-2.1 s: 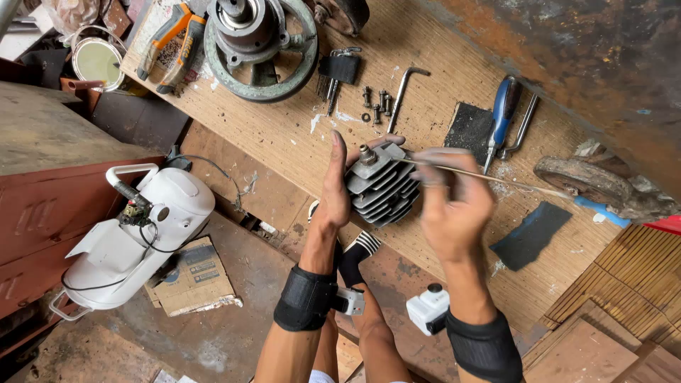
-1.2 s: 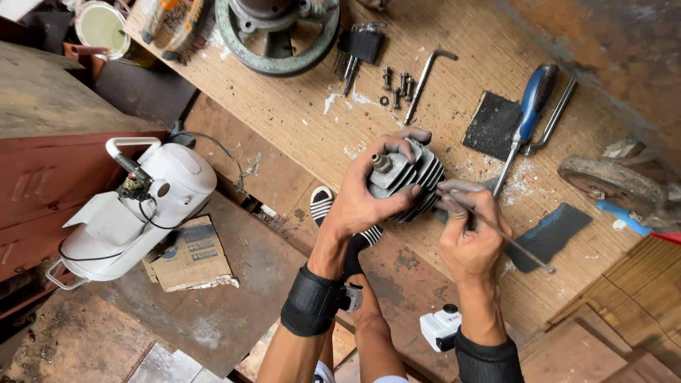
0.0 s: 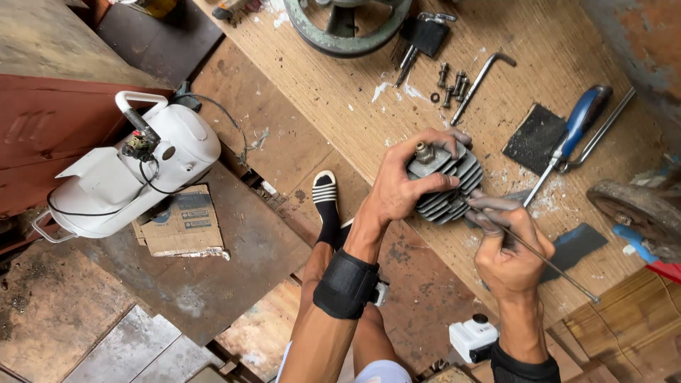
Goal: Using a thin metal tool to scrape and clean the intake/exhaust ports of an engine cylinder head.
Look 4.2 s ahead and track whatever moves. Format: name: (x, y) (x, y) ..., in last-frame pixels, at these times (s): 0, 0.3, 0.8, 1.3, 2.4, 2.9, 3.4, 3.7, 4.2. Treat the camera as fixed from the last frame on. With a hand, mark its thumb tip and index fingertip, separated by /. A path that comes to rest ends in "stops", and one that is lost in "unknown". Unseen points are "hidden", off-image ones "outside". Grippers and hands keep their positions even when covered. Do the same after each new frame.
long thin metal rod: (530, 249) (534, 256) (540, 253) (525, 252) (524, 240) (546, 241) (557, 229) (545, 229) (531, 232)
right hand: (489, 211)/(489, 215) (491, 216)/(490, 219) (490, 216)/(492, 219) (483, 217)/(479, 217) (482, 215)/(478, 217) (485, 216)/(492, 218) (496, 211)/(503, 211) (480, 213)/(487, 214) (476, 215)/(480, 216)

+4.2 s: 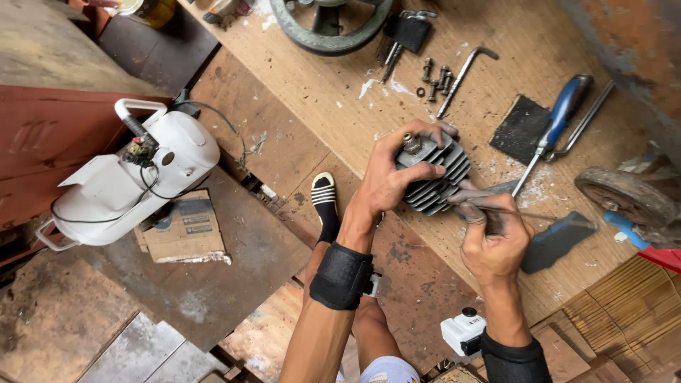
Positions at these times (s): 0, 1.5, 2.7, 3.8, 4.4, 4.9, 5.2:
finned metal cylinder head: (432, 171) (435, 174) (436, 174) (449, 164) (452, 163) (451, 167) (457, 165)
long thin metal rod: (521, 214) (541, 233) (548, 233) (468, 249) (476, 257) (505, 254) (486, 243)
left hand: (437, 171)/(439, 145) (439, 166)/(439, 143) (438, 167)/(440, 144) (447, 163)/(444, 138) (447, 158)/(446, 136) (449, 156)/(446, 134) (452, 160)/(451, 136)
right hand: (468, 200)/(471, 201) (483, 208)/(490, 209) (493, 208)/(500, 212) (471, 207)/(476, 206) (470, 217)/(479, 213) (488, 217)/(497, 217) (479, 206)/(488, 202)

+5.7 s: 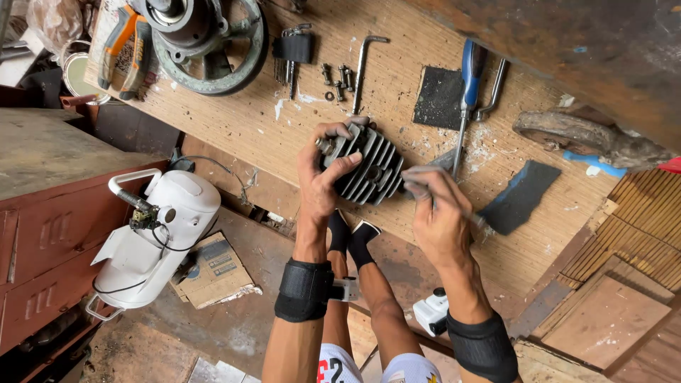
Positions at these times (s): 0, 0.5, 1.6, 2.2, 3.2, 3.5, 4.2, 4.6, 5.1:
finned metal cylinder head: (363, 164) (358, 165) (357, 168) (357, 168) (360, 162) (362, 162) (357, 162) (349, 160) (337, 167)
long thin metal rod: (447, 204) (422, 210) (433, 211) (429, 213) (419, 186) (440, 188) (442, 191) (425, 195) (435, 193)
left hand: (355, 159)/(347, 140) (352, 159)/(345, 138) (351, 159)/(343, 140) (353, 159)/(344, 140) (353, 156)/(346, 136) (355, 156)/(347, 135) (353, 157)/(344, 136) (346, 158)/(337, 136) (338, 163)/(331, 140)
right hand: (416, 180)/(410, 173) (404, 199)/(395, 196) (401, 189)/(389, 189) (399, 194)/(392, 195) (413, 178)/(401, 176) (417, 173)/(404, 165) (410, 176)/(401, 174) (405, 183)/(387, 173) (404, 177)/(392, 174)

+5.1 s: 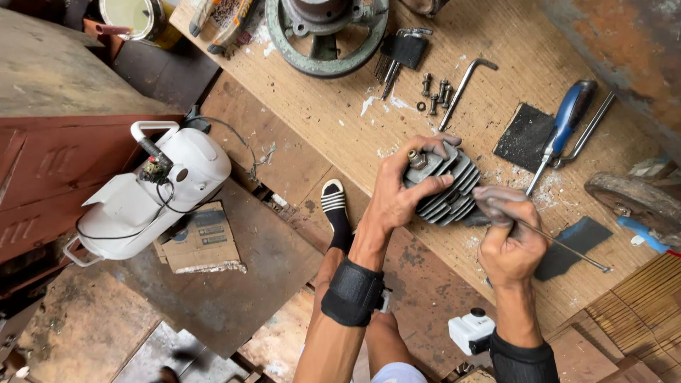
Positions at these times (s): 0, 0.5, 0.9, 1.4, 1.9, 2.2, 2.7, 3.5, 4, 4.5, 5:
finned metal cylinder head: (443, 184) (448, 181) (462, 180) (465, 180) (460, 178) (461, 182) (458, 184) (460, 185) (458, 184) (455, 183) (455, 193)
long thin metal rod: (538, 232) (546, 235) (523, 217) (529, 191) (559, 194) (549, 214) (519, 204) (540, 237) (492, 238) (515, 240) (581, 270)
left hand: (446, 181)/(443, 156) (449, 173)/(443, 151) (461, 174)/(453, 152) (462, 174)/(456, 152) (459, 172)/(454, 151) (458, 174)/(453, 152) (456, 173)/(450, 154) (456, 172)/(452, 152) (456, 171)/(452, 153) (443, 157)/(446, 146) (430, 152)/(437, 151)
right hand: (501, 207)/(496, 203) (506, 205)/(502, 202) (500, 193)/(495, 187) (523, 183)/(510, 175) (517, 187)/(510, 188) (517, 191)/(502, 189) (508, 194)/(496, 188) (512, 213)/(502, 212) (474, 228)/(465, 220) (479, 216)/(476, 215) (512, 224)/(523, 226)

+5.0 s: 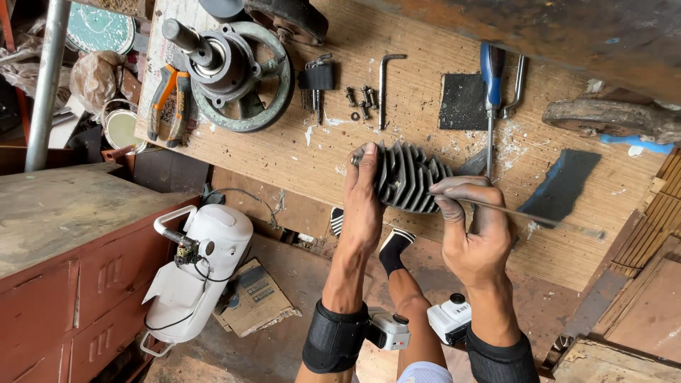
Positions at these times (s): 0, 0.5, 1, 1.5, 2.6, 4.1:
finned metal cylinder head: (408, 179) (407, 174) (390, 163) (391, 169) (394, 173) (398, 179)
long thin metal rod: (516, 214) (523, 179) (485, 161) (471, 190) (490, 171) (450, 188)
left hand: (366, 152)/(379, 147) (362, 150)/(360, 152) (412, 191)/(376, 150) (396, 188)/(375, 154) (402, 187)/(378, 156) (397, 196)/(387, 164)
right hand: (441, 193)/(451, 191) (450, 181)/(456, 177) (419, 163)/(425, 163) (420, 167)/(421, 168) (420, 175)/(426, 176) (395, 177)/(397, 175)

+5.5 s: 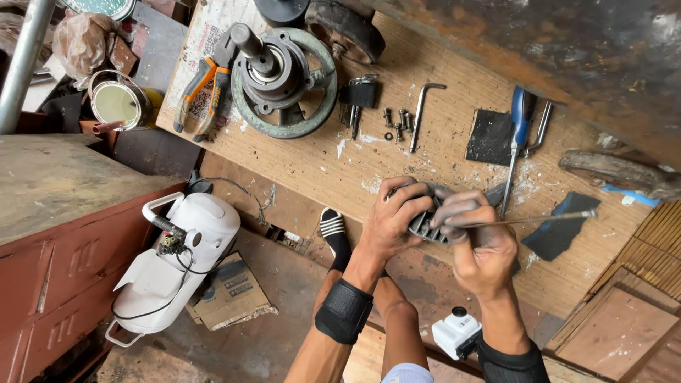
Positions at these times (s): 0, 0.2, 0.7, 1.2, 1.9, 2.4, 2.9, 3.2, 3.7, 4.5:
finned metal cylinder head: (429, 214) (432, 213) (433, 212) (432, 213) (445, 214) (446, 213) (445, 211) (448, 214) (436, 228) (437, 225)
long thin metal rod: (516, 221) (494, 223) (546, 214) (521, 225) (569, 253) (581, 236) (546, 241) (583, 260) (590, 264) (541, 277)
left hand: (430, 226)/(431, 201) (432, 229)/(432, 200) (426, 231)/(431, 199) (430, 231)/(432, 200) (430, 218)/(431, 200) (433, 220)/(433, 198) (440, 225)/(432, 194) (436, 225)/(433, 196) (428, 243)/(427, 226) (426, 260)/(423, 233)
right hand: (445, 221)/(449, 222) (439, 221)/(444, 223) (460, 220)/(469, 220) (448, 216)/(456, 217) (501, 235)/(511, 237) (507, 233)/(512, 234) (488, 232)/(494, 234) (508, 232)/(517, 231) (520, 247)/(527, 245) (491, 250)/(495, 248)

